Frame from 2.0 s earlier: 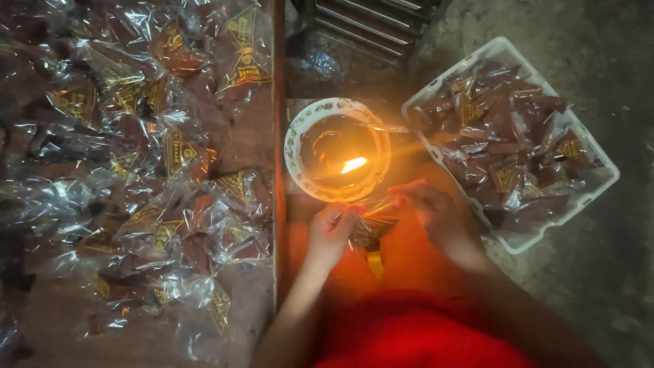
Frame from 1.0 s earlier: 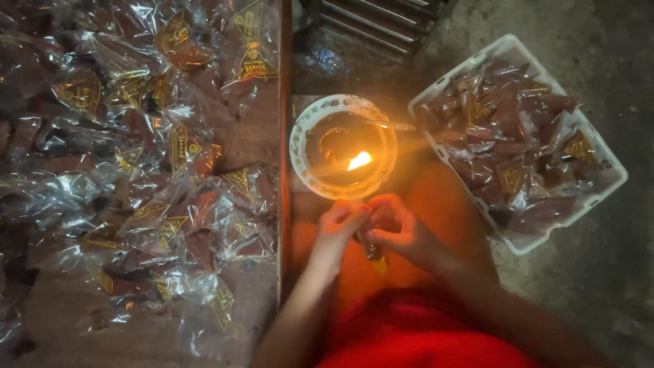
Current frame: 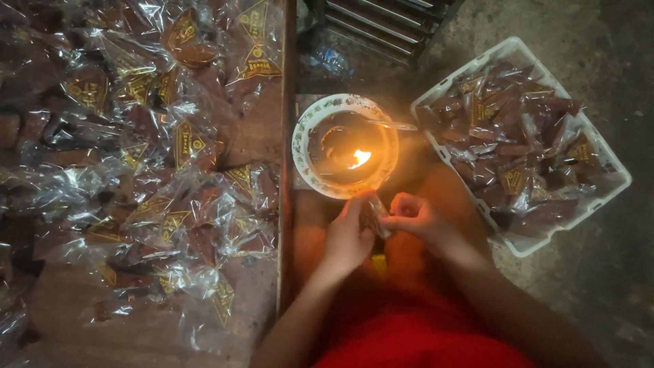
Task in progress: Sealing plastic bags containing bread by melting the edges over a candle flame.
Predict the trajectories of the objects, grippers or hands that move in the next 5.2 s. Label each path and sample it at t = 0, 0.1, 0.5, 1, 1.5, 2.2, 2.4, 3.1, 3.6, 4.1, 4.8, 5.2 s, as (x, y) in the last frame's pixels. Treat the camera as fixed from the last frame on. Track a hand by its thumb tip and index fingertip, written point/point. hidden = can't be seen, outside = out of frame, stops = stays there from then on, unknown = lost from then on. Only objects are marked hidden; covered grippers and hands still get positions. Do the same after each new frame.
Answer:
clear bread bag with gold label: (374, 215) (379, 223) (485, 189) hidden hidden hidden hidden hidden hidden hidden hidden hidden
clear bread bag with gold label: (244, 182) (244, 182) (244, 182) (242, 185) (402, 231) (394, 230) (384, 234) (378, 220) (371, 204) (468, 200) hidden hidden
clear bread bag with gold label: (251, 217) (251, 217) (251, 217) (251, 217) (251, 217) (251, 217) (251, 217) (251, 217) (251, 217) (251, 217) (361, 223) (361, 220)
left hand: (368, 229)/(372, 193) (364, 228)/(380, 199) (342, 225)/(349, 192) (255, 186)/(243, 172) (391, 247)/(404, 207) (380, 224)/(374, 229) (376, 222)/(375, 220) (381, 217)/(383, 224) (386, 221)/(370, 210) (321, 181)/(322, 164) (351, 215)/(348, 196) (343, 200)/(343, 223)
right hand: (383, 225)/(399, 225) (388, 217)/(397, 219) (472, 195)/(486, 183) (471, 192)/(478, 181) (395, 232)/(398, 226) (433, 194)/(449, 182) (405, 241)/(411, 242) (369, 218)/(375, 216) (354, 183)/(373, 180) (467, 174)/(475, 186) (373, 233)/(375, 180) (400, 196)/(400, 194)

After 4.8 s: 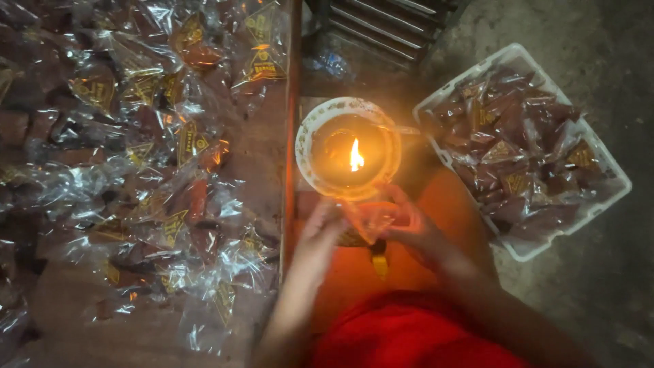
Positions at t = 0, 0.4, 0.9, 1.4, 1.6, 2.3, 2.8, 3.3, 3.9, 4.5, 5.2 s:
clear bread bag with gold label: (363, 223) (366, 224) (372, 236) (369, 235) (377, 229) (379, 197) (376, 219) (479, 184) hidden hidden hidden
clear bread bag with gold label: (184, 216) (184, 216) (184, 216) (184, 216) (184, 216) (184, 216) (184, 216) (184, 216) (172, 201) (323, 236) (385, 222)
left hand: (352, 217)/(349, 198) (344, 202)/(344, 225) (390, 257)/(380, 210) (392, 230)/(374, 220) (410, 251)/(394, 222) (375, 218)/(384, 234) (343, 207)/(370, 201) (323, 204)/(327, 188) (170, 205)/(154, 194) (317, 219)/(327, 212) (378, 227)/(378, 208)
right hand: (373, 235)/(376, 183) (401, 199)/(401, 197) (376, 225)/(373, 228) (385, 270)/(378, 223) (376, 227)/(374, 225) (369, 179)/(389, 177) (388, 218)/(395, 230) (500, 186)/(490, 192) (511, 189)/(484, 187) (430, 208)/(423, 212) (407, 190)/(419, 187)

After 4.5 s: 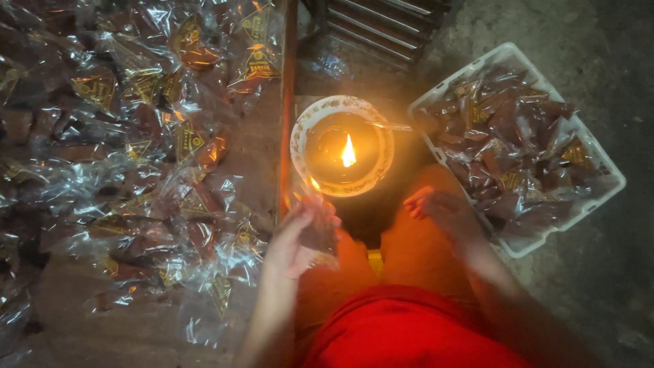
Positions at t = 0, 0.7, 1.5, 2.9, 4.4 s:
clear bread bag with gold label: (315, 227) (375, 214) (372, 219) (370, 215) hidden
clear bread bag with gold label: (148, 189) (148, 189) (148, 189) (148, 189) (164, 185)
left hand: (310, 211)/(319, 204) (370, 220)/(371, 201) (402, 234)/(381, 184) (376, 228)/(371, 195) (170, 191)/(150, 177)
right hand: (420, 200)/(414, 204) (397, 182)/(410, 179) (392, 203)/(404, 219) (375, 224)/(382, 220) (409, 237)/(386, 229)

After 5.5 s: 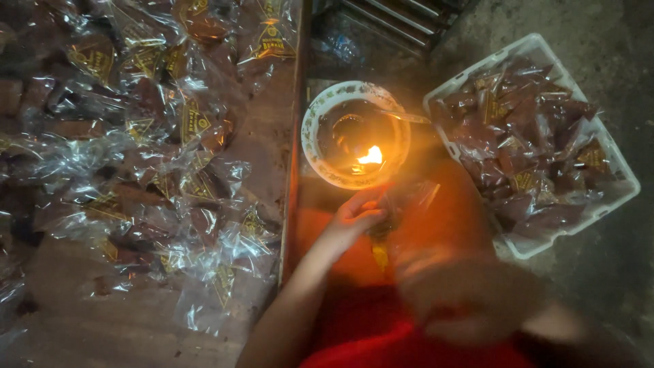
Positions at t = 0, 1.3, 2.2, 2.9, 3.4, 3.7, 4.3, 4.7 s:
clear bread bag with gold label: (386, 213) (403, 218) (381, 198) (376, 201) (488, 190) hidden hidden hidden
clear bread bag with gold label: (206, 184) (206, 184) (206, 184) (206, 184) (206, 184) (197, 188) (282, 192) (383, 220)
left hand: (384, 213)/(386, 191) (410, 234)/(399, 220) (357, 191)/(358, 199) (370, 208)/(378, 180) (318, 187)/(323, 173) (216, 195)/(214, 193) (272, 203)/(279, 210) (398, 233)/(377, 189)
right hand: (414, 351)/(414, 351) (415, 174)/(429, 162) (378, 195)/(376, 177) (384, 221)/(388, 220) (511, 181)/(486, 206) (492, 191)/(471, 196) (385, 253)/(391, 210) (403, 221)/(408, 220)

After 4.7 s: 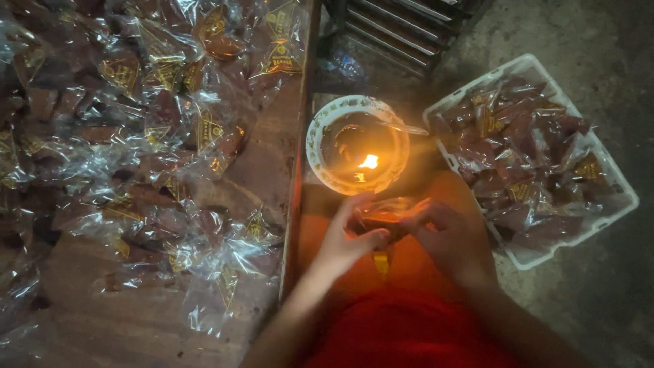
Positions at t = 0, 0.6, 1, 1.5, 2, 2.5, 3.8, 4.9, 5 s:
clear bread bag with gold label: (382, 218) (398, 218) (389, 214) (380, 228) (371, 197) (383, 218) hidden (558, 182) (558, 182)
clear bread bag with gold label: (215, 133) (215, 133) (215, 133) (215, 133) (215, 133) (215, 133) (269, 173) (400, 216) (403, 238)
left hand: (397, 233)/(377, 192) (381, 233)/(378, 233) (376, 219)/(372, 222) (385, 216)/(387, 227) (374, 208)/(368, 203) (387, 233)/(379, 202) (247, 160)/(250, 156) (393, 224)/(392, 197) (396, 238)/(397, 217)
right hand: (402, 221)/(407, 220) (441, 195)/(453, 191) (419, 216)/(421, 225) (376, 243)/(387, 190) (369, 192)/(369, 183) (392, 226)/(397, 218) (416, 210)/(410, 204) (422, 227)/(442, 249) (411, 227)/(423, 229)

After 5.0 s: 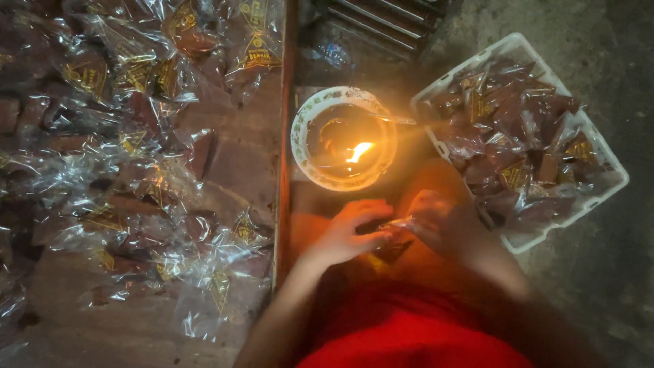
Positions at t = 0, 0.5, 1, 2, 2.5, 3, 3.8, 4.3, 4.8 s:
clear bread bag with gold label: (393, 235) (380, 220) (379, 203) (376, 208) (401, 219) (540, 154) hidden hidden hidden
clear bread bag with gold label: (190, 156) (190, 156) (190, 156) (190, 156) (190, 156) (174, 181) (366, 215) (383, 202) (378, 202)
left hand: (387, 236)/(387, 214) (364, 209)/(365, 188) (369, 219)/(369, 192) (389, 222)/(378, 199) (387, 254)/(383, 201) (177, 207)/(149, 188) (365, 209)/(371, 197) (370, 198)/(369, 198) (388, 220)/(367, 174)
right hand: (402, 223)/(413, 225) (405, 217)/(407, 217) (386, 184)/(383, 192) (365, 201)/(376, 175) (409, 230)/(411, 199) (512, 179)/(522, 167) (400, 243)/(399, 197) (419, 193)/(405, 191) (392, 197)/(397, 210)

